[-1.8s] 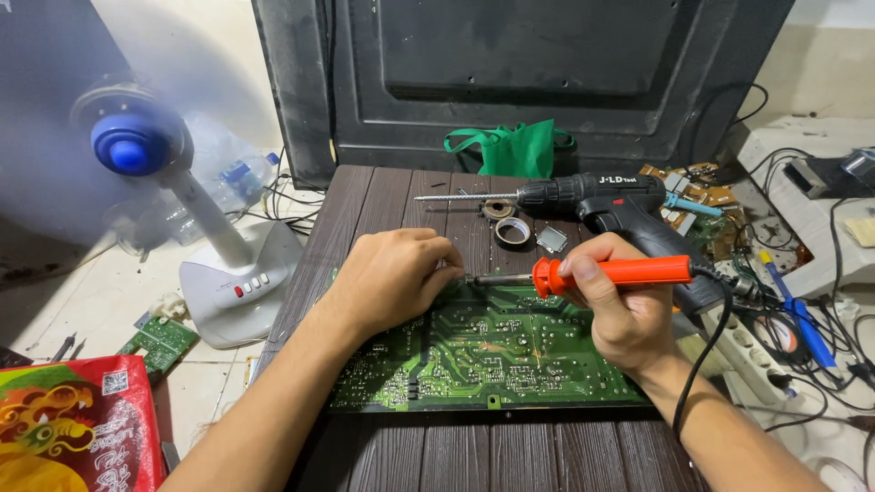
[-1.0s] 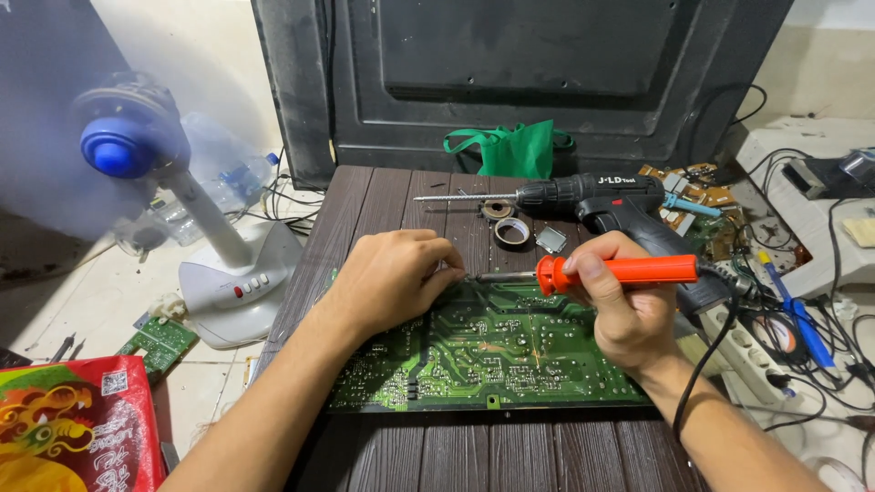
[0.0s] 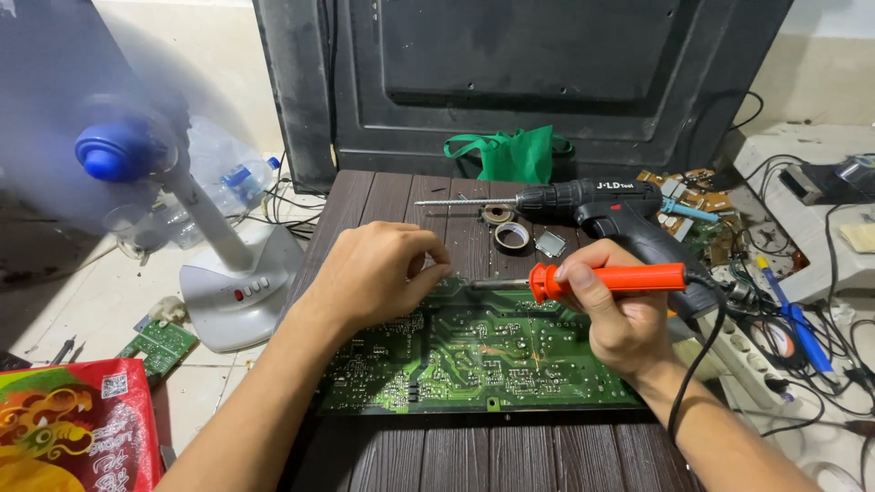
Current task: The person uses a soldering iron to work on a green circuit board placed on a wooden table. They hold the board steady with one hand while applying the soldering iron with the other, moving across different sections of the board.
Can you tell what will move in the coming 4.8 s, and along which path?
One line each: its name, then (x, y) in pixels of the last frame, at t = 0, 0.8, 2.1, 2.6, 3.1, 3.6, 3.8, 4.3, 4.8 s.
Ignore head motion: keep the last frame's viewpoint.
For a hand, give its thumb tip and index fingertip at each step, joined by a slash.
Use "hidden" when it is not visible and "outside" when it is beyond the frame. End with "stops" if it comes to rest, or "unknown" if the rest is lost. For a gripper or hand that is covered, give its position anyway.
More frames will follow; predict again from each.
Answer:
left hand: (440, 269)/(437, 266) (460, 296)/(446, 269) (439, 286)/(438, 283) (438, 283)/(430, 283) (440, 282)/(432, 283) stops

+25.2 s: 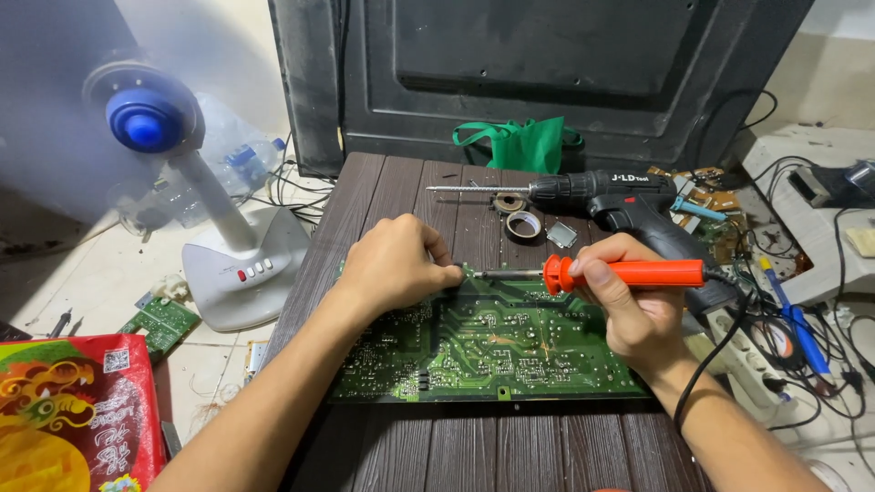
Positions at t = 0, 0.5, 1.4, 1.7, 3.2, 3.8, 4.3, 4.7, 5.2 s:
orange-handled soldering iron: (574, 273) (569, 306) (538, 331) (542, 329) (549, 311) (561, 303) stops
right hand: (593, 257)/(575, 270) (564, 302)/(564, 316) (528, 344)/(527, 339) (531, 337)/(532, 337) (545, 324)/(538, 314) (559, 312)/(552, 306) (564, 306)/(555, 304) stops

